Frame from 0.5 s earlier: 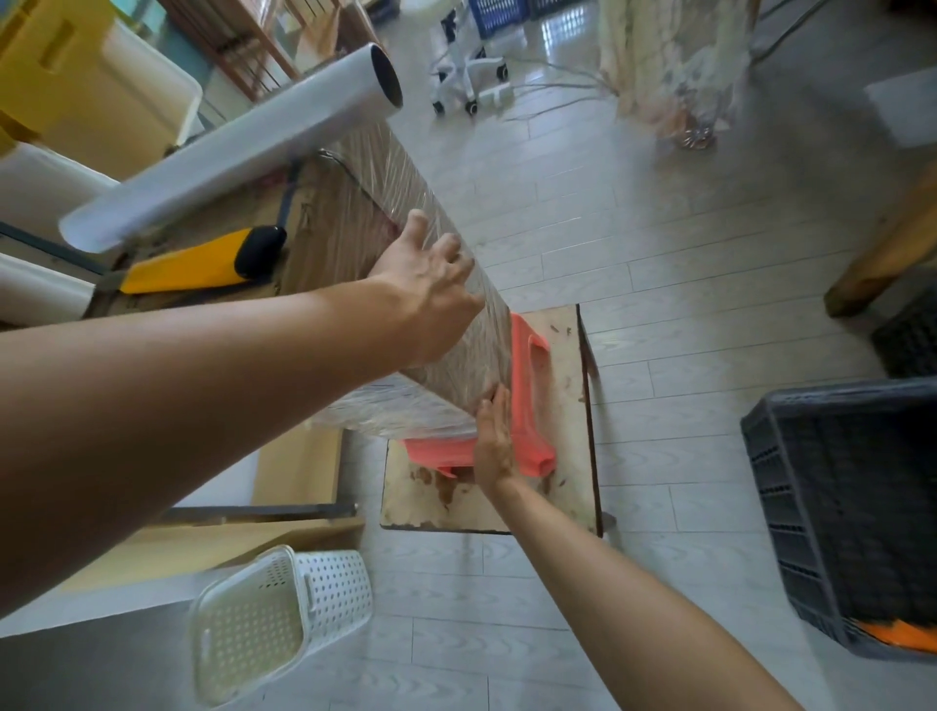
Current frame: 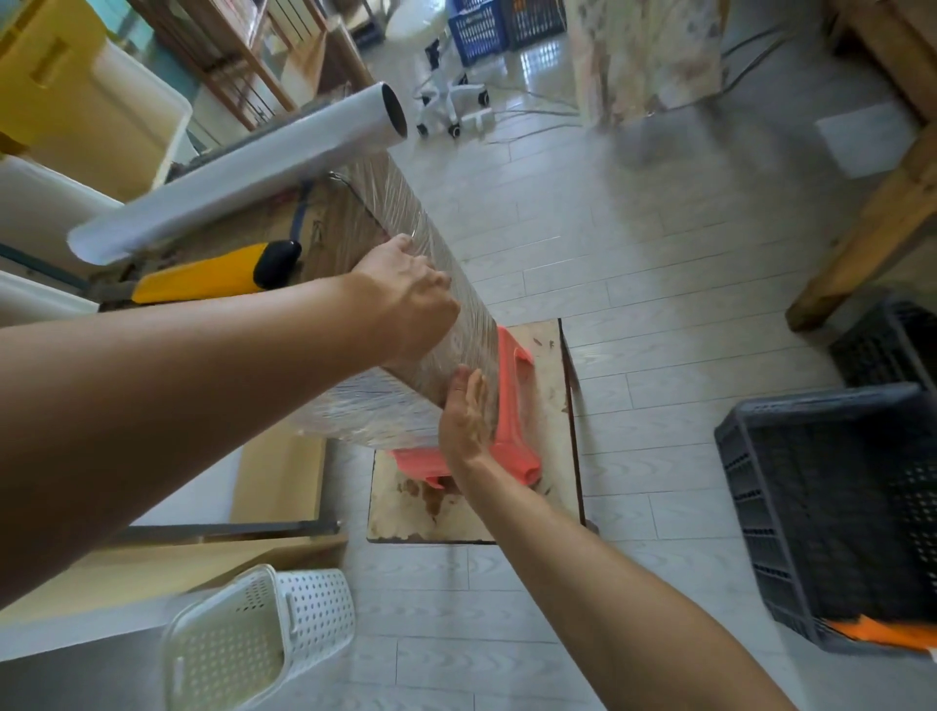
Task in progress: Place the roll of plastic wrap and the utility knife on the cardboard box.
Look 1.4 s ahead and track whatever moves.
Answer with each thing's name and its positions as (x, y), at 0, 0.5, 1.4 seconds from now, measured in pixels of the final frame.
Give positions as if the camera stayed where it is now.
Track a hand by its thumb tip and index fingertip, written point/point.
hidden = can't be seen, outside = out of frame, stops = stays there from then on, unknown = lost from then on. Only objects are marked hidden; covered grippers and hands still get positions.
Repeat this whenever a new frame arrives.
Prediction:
left hand: (429, 319)/(431, 313) (403, 333)/(397, 325) (23, 344)/(61, 276)
right hand: (460, 366)/(479, 367) (393, 332)/(422, 319) (226, 404)/(245, 285)

